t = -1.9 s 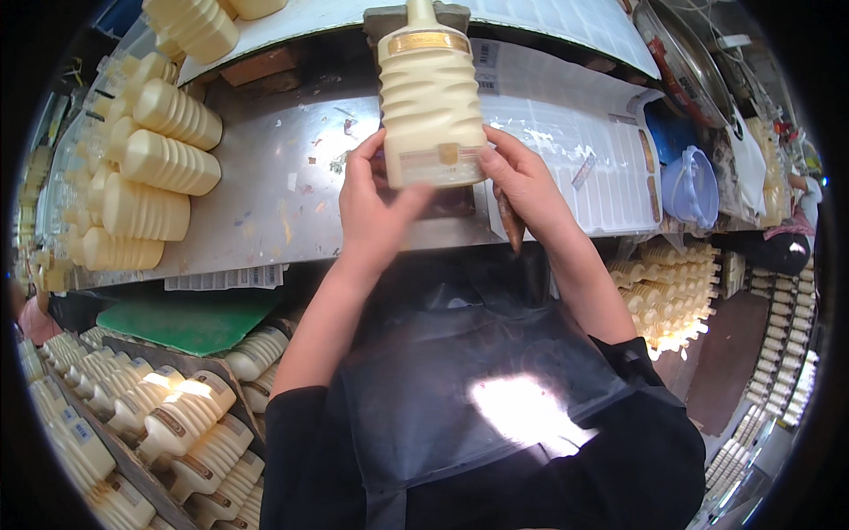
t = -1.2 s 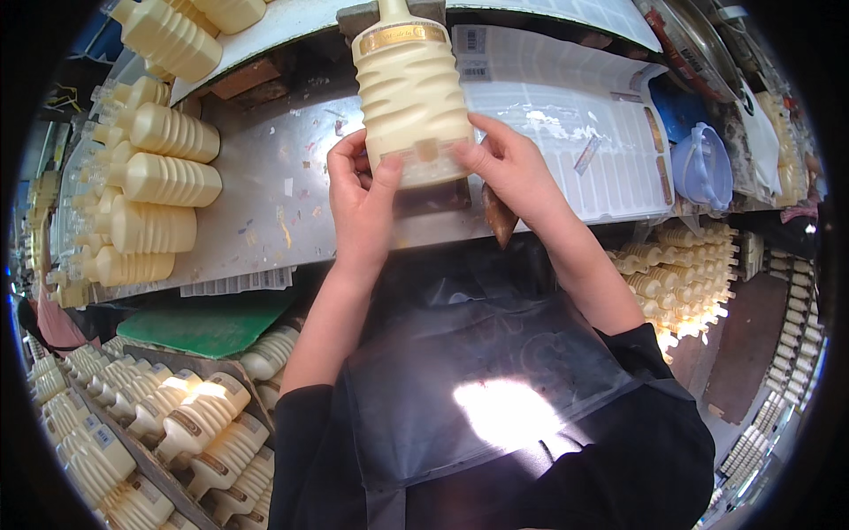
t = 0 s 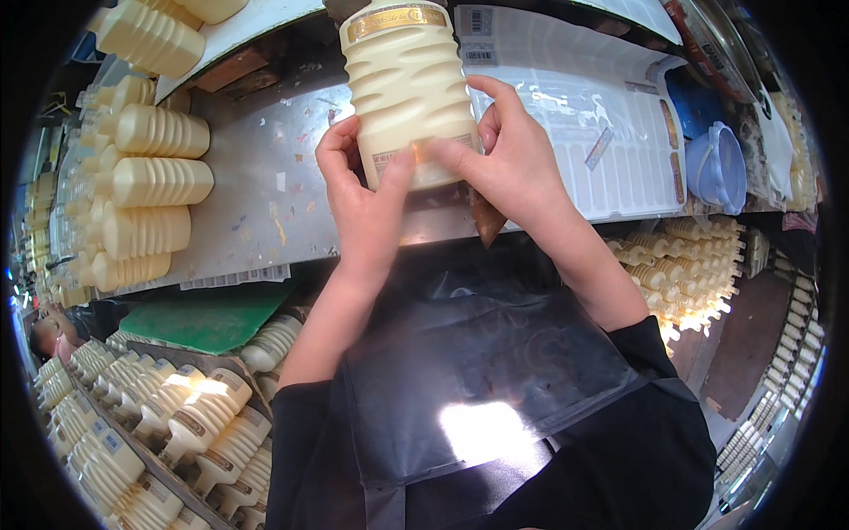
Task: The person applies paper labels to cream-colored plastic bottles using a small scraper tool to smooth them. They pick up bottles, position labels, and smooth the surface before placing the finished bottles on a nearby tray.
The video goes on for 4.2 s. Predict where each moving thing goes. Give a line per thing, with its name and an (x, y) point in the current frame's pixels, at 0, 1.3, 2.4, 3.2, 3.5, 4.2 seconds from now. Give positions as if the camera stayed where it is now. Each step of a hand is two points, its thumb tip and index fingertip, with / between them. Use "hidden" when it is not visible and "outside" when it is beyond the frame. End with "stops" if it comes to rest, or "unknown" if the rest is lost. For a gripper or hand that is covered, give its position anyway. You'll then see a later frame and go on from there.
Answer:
flat brown scraper: (487, 215) (490, 214) (440, 200) (492, 219) stops
right hand: (433, 149)/(475, 89) (433, 149)/(474, 89) (486, 191)/(471, 179) (446, 144)/(451, 131) (445, 147)/(452, 131) (449, 139)/(455, 133)

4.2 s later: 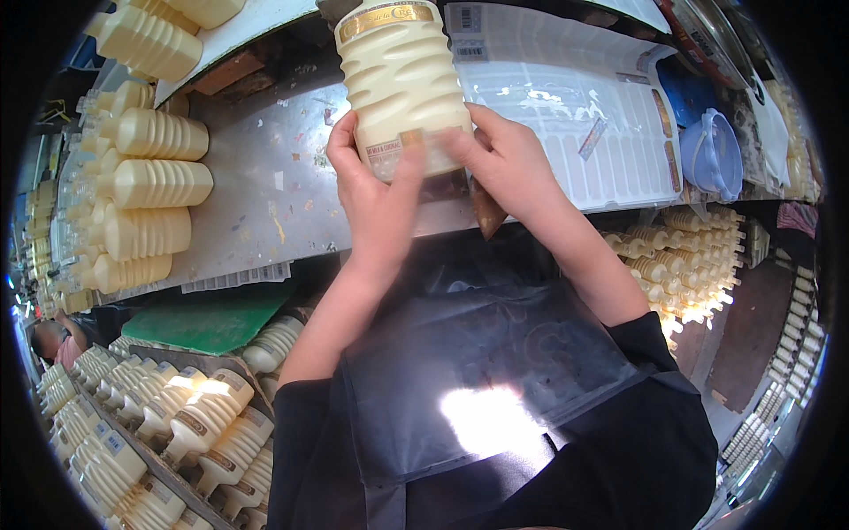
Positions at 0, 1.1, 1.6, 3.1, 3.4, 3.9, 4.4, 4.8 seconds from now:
flat brown scraper: (487, 208) (493, 207) (493, 202) (493, 209) (492, 208) (490, 208) (458, 121) (418, 190)
left hand: (418, 142)/(351, 115) (393, 138)/(353, 112) (374, 140)/(345, 114) (416, 145)/(357, 114) unknown
right hand: (442, 131)/(449, 127) (451, 127)/(450, 119) (441, 135)/(464, 110) (437, 146)/(464, 122) (435, 146)/(465, 122) (436, 148)/(465, 124) (465, 120)/(455, 86) (465, 205)/(439, 199)

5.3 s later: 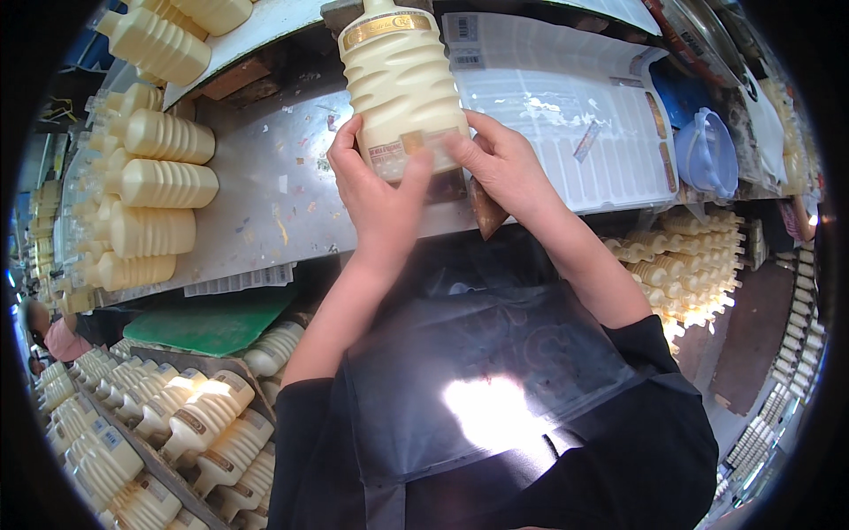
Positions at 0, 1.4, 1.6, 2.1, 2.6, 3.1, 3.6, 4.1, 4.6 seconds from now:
flat brown scraper: (486, 209) (489, 208) (482, 212) (506, 174) (493, 161) (484, 189) (489, 191) (492, 191) (432, 128)
left hand: (427, 151)/(356, 120) (430, 147)/(357, 121) (424, 145)/(356, 121) (403, 140)/(356, 120) (385, 141)/(358, 120) (375, 140)/(356, 119) (363, 140)/(353, 122) (376, 144)/(360, 122) (381, 143)/(363, 121)
right hand: (445, 138)/(445, 122) (448, 136)/(442, 128) (447, 138)/(445, 129) (509, 101)/(470, 115) (497, 148)/(499, 129) (442, 135)/(450, 115) (445, 135)/(450, 115) (448, 135)/(454, 117) (442, 117)/(435, 85)

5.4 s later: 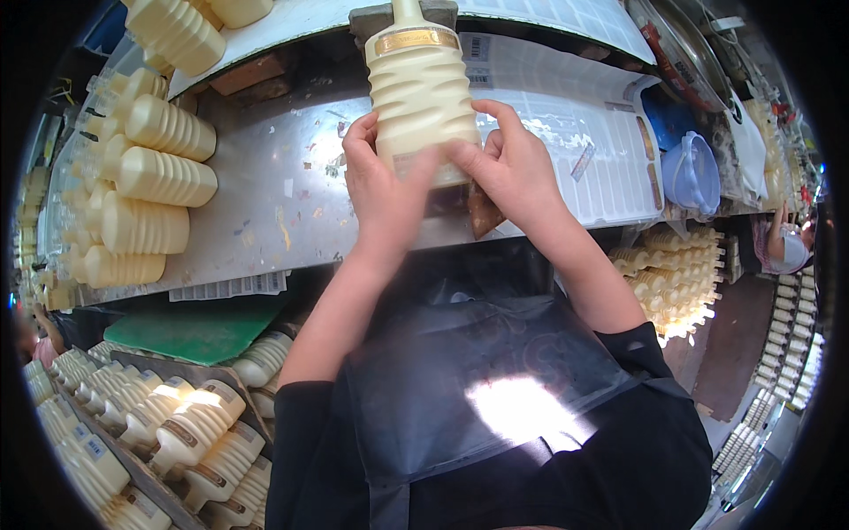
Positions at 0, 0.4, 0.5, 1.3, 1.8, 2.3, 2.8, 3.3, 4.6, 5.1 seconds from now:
flat brown scraper: (484, 209) (479, 210) (479, 210) (517, 136) (466, 165) (481, 152) stops
left hand: (432, 147)/(369, 116) (426, 145)/(375, 118) (416, 143)/(372, 117) (444, 184)/(393, 129) (446, 184)/(395, 131) (401, 161)/(373, 131) (382, 152)/(368, 132) (392, 150)/(373, 129) (398, 153)/(369, 132) (380, 146)/(366, 129)
right hand: (458, 142)/(478, 113) (447, 148)/(478, 112) (446, 148)/(477, 113) (524, 109)/(513, 106) (486, 192)/(473, 174) (489, 141)/(492, 118) stops

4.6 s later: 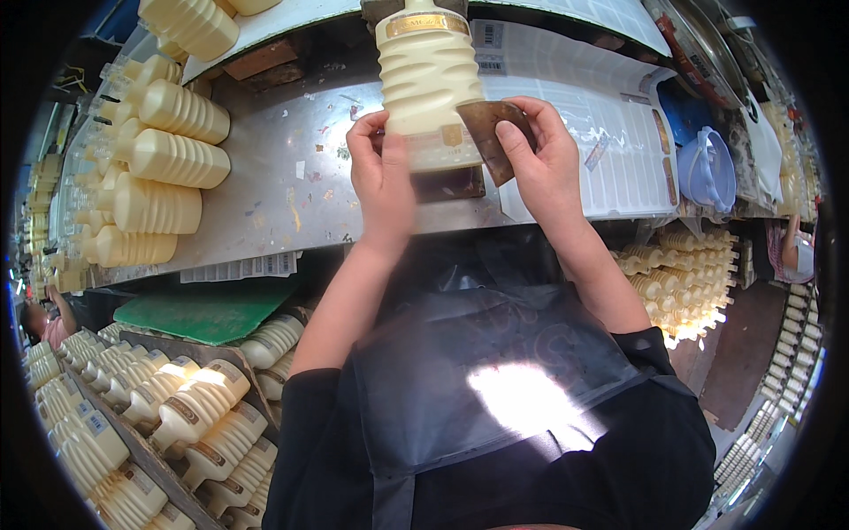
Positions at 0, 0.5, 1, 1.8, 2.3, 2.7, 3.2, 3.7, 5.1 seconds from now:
flat brown scraper: (495, 138) (495, 138) (496, 139) (492, 158) (498, 169) (516, 157) (497, 169) (489, 170) (496, 200)
left hand: (409, 134)/(381, 115) (390, 128)/(378, 112) (397, 134)/(382, 112) (399, 126)/(385, 112) (393, 130)/(379, 111) (399, 146)/(384, 118) (457, 167)/(410, 113) (457, 167)/(415, 112) (405, 132)/(379, 113)
right hand: (499, 126)/(503, 104) (499, 125)/(503, 103) (501, 125)/(505, 104) (494, 144)/(503, 123) (509, 155)/(511, 136) (523, 148)/(524, 126) (505, 164)/(500, 134) (496, 166)/(484, 135) (461, 148)/(481, 122)

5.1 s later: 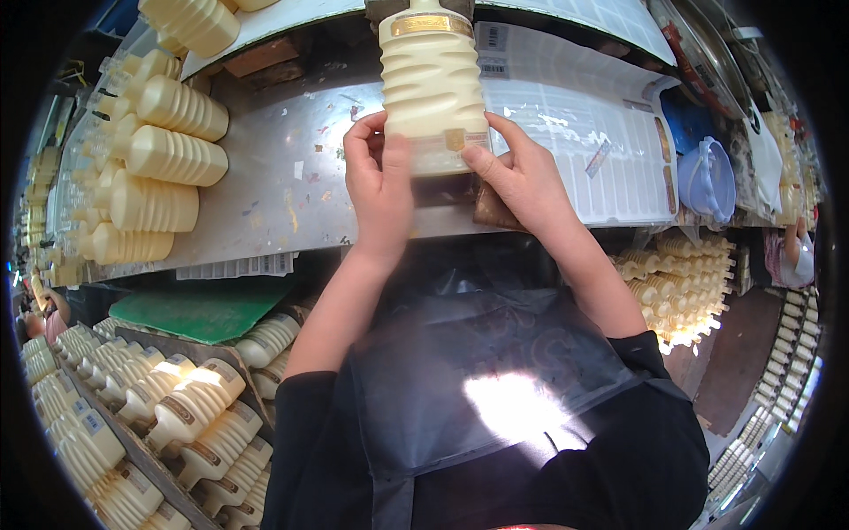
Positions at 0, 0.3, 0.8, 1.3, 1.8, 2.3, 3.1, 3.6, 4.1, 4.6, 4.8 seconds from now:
flat brown scraper: (496, 205) (497, 206) (496, 206) (495, 207) (467, 232) (465, 239) (491, 220) (505, 210) (505, 212) (449, 154) (438, 131)
left hand: (406, 135)/(380, 115) (412, 153)/(387, 120) (417, 165)/(387, 112) (408, 141)/(384, 113) (415, 149)/(380, 113) (401, 129)/(383, 104) (405, 129)/(386, 104) (407, 161)/(391, 117) (402, 143)/(389, 113) (440, 175)/(396, 115) (442, 175)/(400, 116)
right hand: (462, 153)/(483, 126) (467, 153)/(485, 126) (467, 152)/(484, 124) (466, 151)/(484, 123) (464, 191)/(433, 156) (464, 201)/(426, 168) (463, 207)/(425, 172) (476, 153)/(491, 120) (477, 155)/(490, 120) (466, 146)/(450, 118) (461, 135)/(431, 105)

